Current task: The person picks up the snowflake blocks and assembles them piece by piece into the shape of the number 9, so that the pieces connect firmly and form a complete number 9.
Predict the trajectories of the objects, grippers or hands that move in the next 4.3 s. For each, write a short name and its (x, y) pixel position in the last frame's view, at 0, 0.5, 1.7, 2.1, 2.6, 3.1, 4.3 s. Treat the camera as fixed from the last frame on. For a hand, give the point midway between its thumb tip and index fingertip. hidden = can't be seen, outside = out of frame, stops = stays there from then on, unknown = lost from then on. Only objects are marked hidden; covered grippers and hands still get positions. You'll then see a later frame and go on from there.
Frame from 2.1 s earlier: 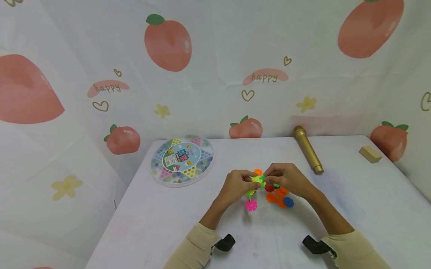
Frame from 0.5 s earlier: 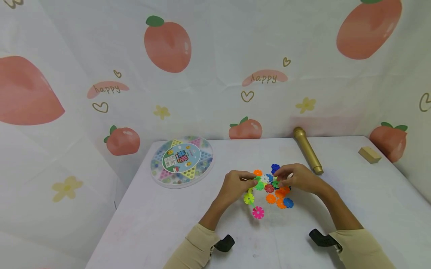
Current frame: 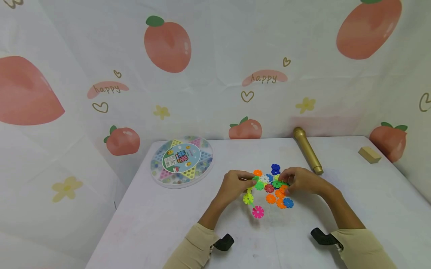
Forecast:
orange snowflake block: (284, 189) (284, 187) (275, 180) (269, 181) (267, 181) (267, 181) (264, 183)
right hand: (280, 190) (282, 191) (274, 180) (269, 180) (268, 180) (267, 180) (263, 183)

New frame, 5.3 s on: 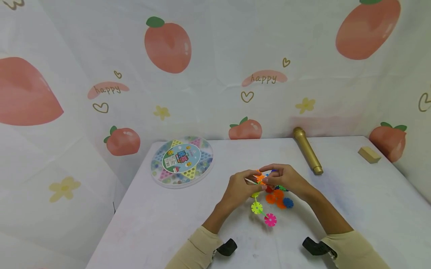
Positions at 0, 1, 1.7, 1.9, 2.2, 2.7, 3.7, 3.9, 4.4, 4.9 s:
green snowflake block: (284, 188) (284, 188) (283, 185) (283, 185) (283, 185) (284, 184) (275, 178) (273, 179) (268, 180) (267, 181)
right hand: (260, 177) (273, 179) (279, 184) (280, 185) (280, 186) (281, 188) (274, 181) (273, 182) (269, 183) (267, 184)

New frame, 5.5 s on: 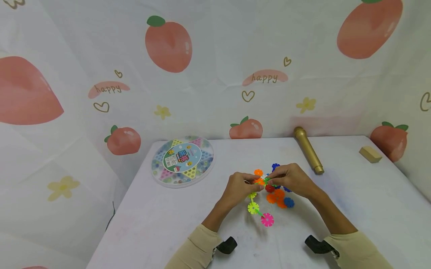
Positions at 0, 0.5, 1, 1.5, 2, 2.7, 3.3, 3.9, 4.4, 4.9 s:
green snowflake block: (267, 180) (265, 180) (266, 179) (263, 180) (261, 180) (259, 180) (257, 178) (256, 178) (257, 178) (259, 179)
dark blue snowflake block: (288, 189) (288, 189) (288, 189) (288, 189) (288, 189) (288, 189) (287, 187) (287, 185) (282, 178) (273, 178)
right hand: (267, 184) (266, 184) (266, 182) (265, 184) (270, 185) (283, 184) (285, 189) (284, 190) (279, 182) (272, 179)

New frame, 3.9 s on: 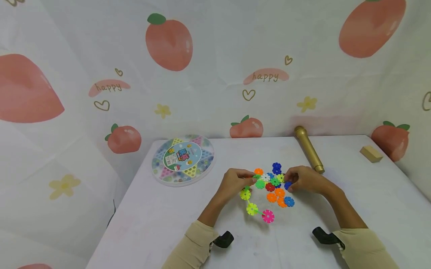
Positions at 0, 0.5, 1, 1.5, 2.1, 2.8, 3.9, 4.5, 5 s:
dark blue snowflake block: (288, 185) (283, 177) (273, 177) (270, 177) (268, 178) (267, 179) (264, 177) (261, 178) (257, 178)
right hand: (285, 189) (280, 181) (272, 178) (269, 177) (267, 178) (267, 179) (265, 174) (263, 177) (270, 173)

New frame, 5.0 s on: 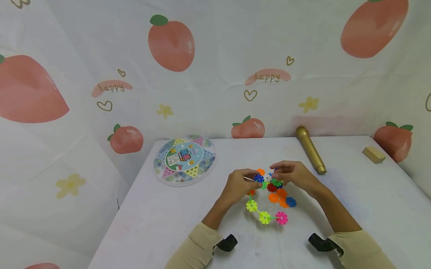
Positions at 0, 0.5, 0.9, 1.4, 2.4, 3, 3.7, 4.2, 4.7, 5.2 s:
yellow snowflake block: hidden (282, 180) (281, 179) (283, 178) (286, 173) (277, 176) (270, 178) (268, 179) stops
right hand: (271, 173) (278, 172) (280, 175) (280, 179) (283, 178) (274, 176) (268, 181) (267, 181) stops

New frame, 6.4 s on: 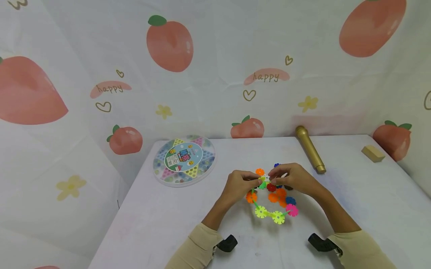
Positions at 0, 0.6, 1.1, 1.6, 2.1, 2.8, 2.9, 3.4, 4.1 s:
dark brown snowflake block: (288, 188) (288, 188) (287, 185) (288, 183) (281, 178) (271, 178) (271, 178) (270, 178) (267, 180)
right hand: (270, 181) (282, 181) (285, 186) (286, 187) (281, 179) (272, 179) (271, 179) stops

